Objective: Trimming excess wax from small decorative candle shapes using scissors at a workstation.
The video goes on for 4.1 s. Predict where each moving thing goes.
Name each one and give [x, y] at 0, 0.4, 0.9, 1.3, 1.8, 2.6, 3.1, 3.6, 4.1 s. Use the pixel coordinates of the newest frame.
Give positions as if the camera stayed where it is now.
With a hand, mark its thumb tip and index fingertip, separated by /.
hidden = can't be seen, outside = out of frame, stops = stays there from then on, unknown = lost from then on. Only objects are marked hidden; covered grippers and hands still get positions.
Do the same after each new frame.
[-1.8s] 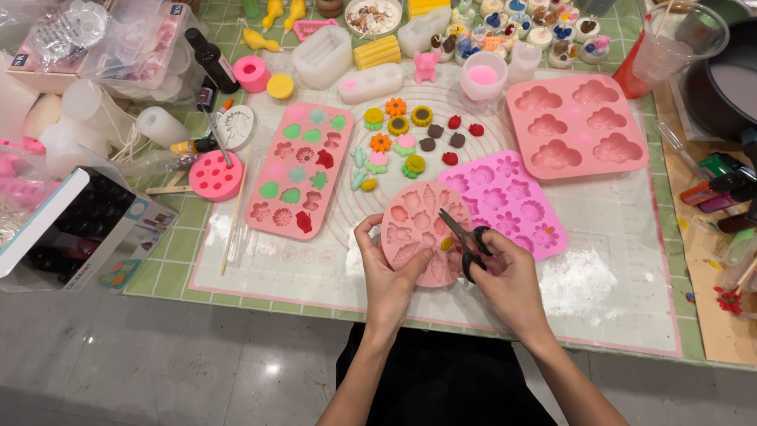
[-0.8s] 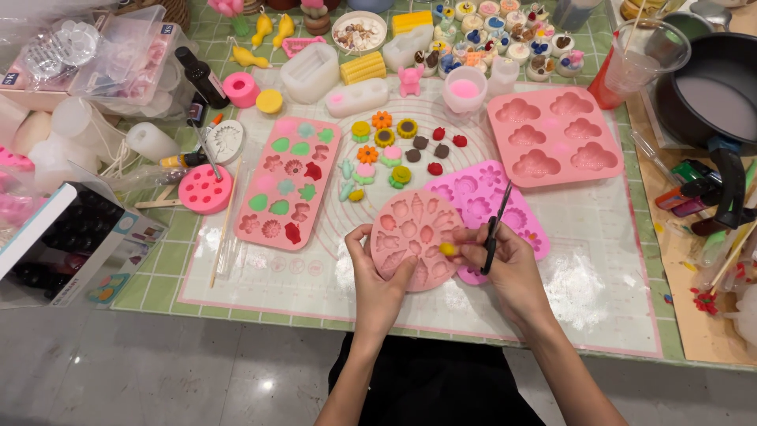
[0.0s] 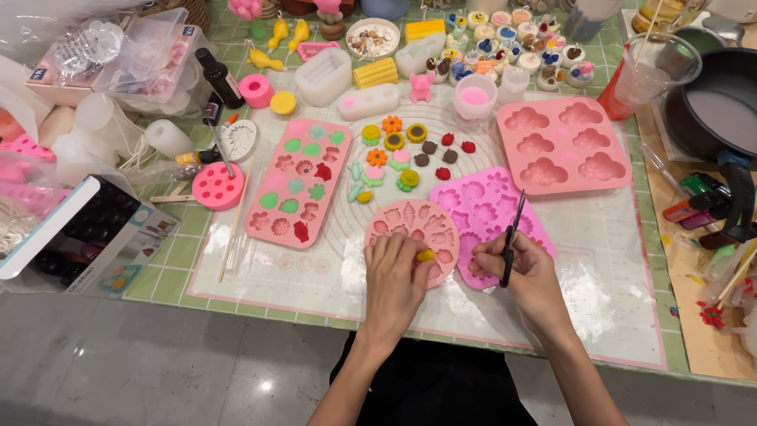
black-handled scissors: [512, 240] [512, 250] [526, 259] [530, 257] [565, 253] [566, 249] [559, 252] [549, 253] [597, 255]
small yellow wax shape: [426, 254] [461, 260] [469, 255] [450, 248] [362, 198] [359, 197] [356, 215] [436, 225] [548, 238]
left hand: [433, 263]/[424, 250] [452, 260]/[460, 256] [452, 245]/[459, 249] [452, 259]/[447, 243] [359, 203]/[357, 194] [355, 201]/[352, 192] [354, 223]/[354, 203] [366, 202]/[365, 192] [537, 249]/[557, 222]
right hand: [485, 258]/[491, 250] [475, 261]/[462, 247] [482, 260]/[471, 248] [476, 258]/[469, 247] [515, 244]/[506, 239] [515, 243]/[506, 239] [507, 247]/[499, 243] [500, 249]/[491, 246] [553, 242]/[525, 235]

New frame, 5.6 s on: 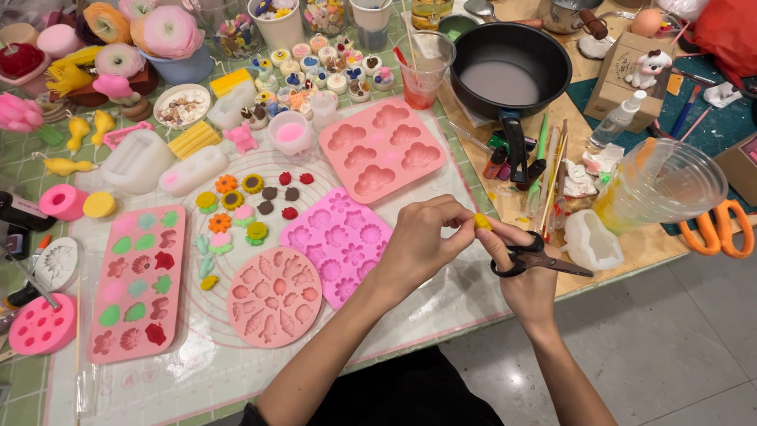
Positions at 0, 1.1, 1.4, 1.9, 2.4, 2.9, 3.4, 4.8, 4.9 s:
black-handled scissors: [535, 258] [459, 234] [404, 212] [407, 207] [426, 217] [423, 222] [411, 209] [450, 206] [460, 195]
magenta flower mold: [339, 244] [339, 244] [339, 244] [355, 249] [343, 239] [349, 244] [352, 248] [412, 248] [412, 248]
small yellow wax shape: [481, 221] [335, 213] [201, 211] [212, 218] stops
left hand: [471, 223]/[470, 220] [324, 224]/[337, 208] [204, 218]/[195, 208] [330, 238]/[335, 231] [382, 260]/[384, 249] [391, 269]/[396, 261] [487, 235]/[483, 223] [333, 168]/[329, 185] [332, 164]/[327, 180]
right hand: [482, 232]/[486, 215] [426, 234]/[418, 233] [382, 220]/[393, 217] [384, 223]/[393, 232] [404, 235]/[401, 237] [402, 240]/[402, 246] [408, 249]/[404, 247] [447, 226]/[445, 230] [458, 215]/[455, 220]

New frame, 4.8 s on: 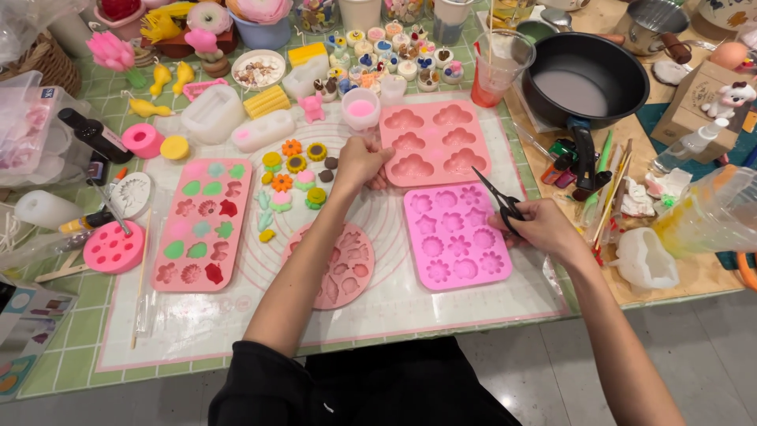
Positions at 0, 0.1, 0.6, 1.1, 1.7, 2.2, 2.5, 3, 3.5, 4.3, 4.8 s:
black-handled scissors: [503, 202] [515, 193] [463, 123] [467, 123] [467, 130] [483, 126] [505, 128] [509, 127] [500, 131] [496, 137] [492, 137]
tiny pink wax cloud: [431, 131] [433, 133] hidden hidden hidden [462, 128] [469, 124] [462, 125] [432, 137] [321, 140] [320, 141]
left hand: [392, 148]/[385, 164] [392, 144]/[385, 159] [421, 128]/[418, 125] [420, 145]/[416, 121] [423, 148]/[417, 130] [432, 147]/[424, 134] [422, 136]/[405, 127] [421, 129]/[406, 102] [433, 146]/[431, 126] [324, 147]/[322, 133] [379, 151]/[368, 136]
right hand: [497, 221]/[493, 225] [510, 212]/[504, 217] [454, 138]/[461, 140] [457, 134]/[460, 128] [454, 142]/[461, 141] [461, 134]/[461, 127] [485, 121]/[470, 126] [481, 126]/[466, 126] [477, 126]/[456, 133] [468, 134]/[460, 137] [464, 137]/[457, 139]

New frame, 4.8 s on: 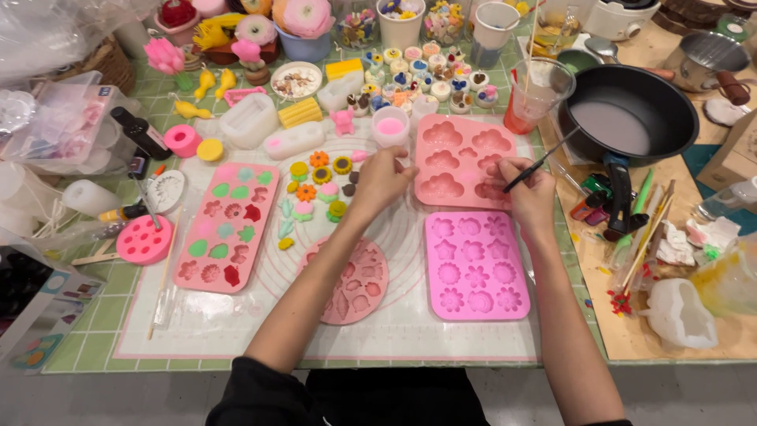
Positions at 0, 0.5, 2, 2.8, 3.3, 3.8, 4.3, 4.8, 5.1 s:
black-handled scissors: [535, 167] [526, 171] [540, 167] [533, 166] [510, 181] [509, 186] [501, 193] [489, 186] [532, 175]
small pink wax cloud: [467, 176] [481, 171] hidden [486, 165] [452, 183] [450, 190] [448, 206] [330, 147] [333, 149]
left hand: [415, 171]/[405, 155] [463, 163]/[446, 146] [468, 173]/[450, 146] [440, 166]/[423, 141] [449, 191]/[454, 172] [446, 201]/[451, 174] [451, 216]/[450, 193] [338, 153]/[330, 142] [339, 154]/[331, 142]
right hand: [505, 164]/[497, 166] [498, 168]/[495, 162] [512, 166]/[506, 165] [504, 162]/[484, 162] [469, 188]/[453, 183] [471, 195]/[456, 197] [464, 201]/[455, 206] [482, 196]/[498, 199] [526, 187]/[531, 173]

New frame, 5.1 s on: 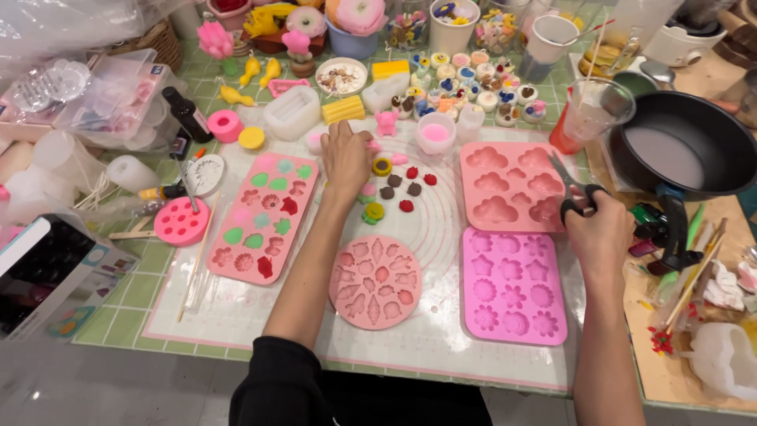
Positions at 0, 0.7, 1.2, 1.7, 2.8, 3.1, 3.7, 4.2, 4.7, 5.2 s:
black-handled scissors: [574, 192] [571, 189] [575, 192] [572, 193] [525, 200] [530, 193] [520, 203] [496, 209] [395, 240] [232, 249]
translucent cup mold with pink wax: [435, 134] [443, 133] [441, 129] [436, 112] [434, 129] stops
left hand: [377, 151]/[370, 139] [450, 159]/[439, 94] [448, 150]/[434, 88] [447, 134]/[430, 71] [186, 234]/[182, 229] [219, 253]/[210, 258] [202, 241]/[192, 249] [288, 227]/[287, 218] [421, 253]/[415, 217] [256, 259]/[247, 247]
right hand: [566, 203]/[572, 190] [562, 199]/[576, 190] [564, 201]/[581, 191] [567, 204]/[580, 192] [525, 212]/[537, 213] [510, 203]/[499, 197] [500, 211]/[487, 210] [498, 226]/[485, 221] [433, 267]/[422, 236] [637, 323]/[637, 314]

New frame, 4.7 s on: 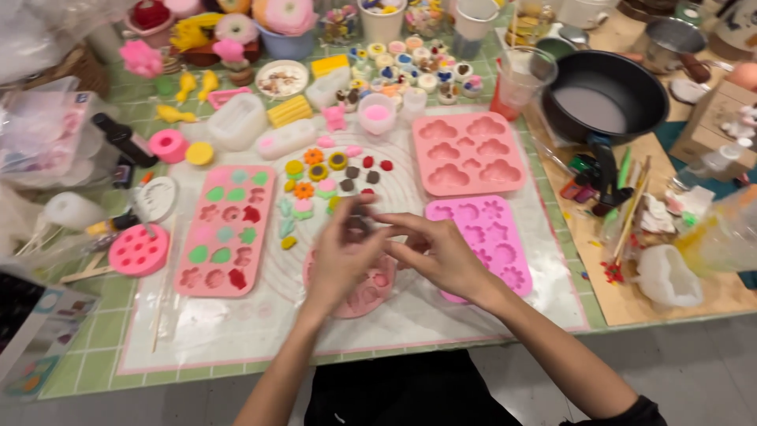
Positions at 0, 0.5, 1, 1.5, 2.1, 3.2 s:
black-handled scissors: [360, 225] [196, 263] [297, 222] [299, 226] [307, 228] [217, 306]
left hand: [386, 233]/[376, 199] [223, 269]/[212, 258] [324, 241]/[314, 219] [326, 243]/[316, 221] [334, 244]/[323, 224] [244, 309]/[210, 297]
right hand: [401, 245]/[386, 217] [594, 266]/[593, 258] [583, 268]/[589, 258] [582, 253]/[581, 248] [574, 246]/[583, 244] [390, 253]/[377, 247]

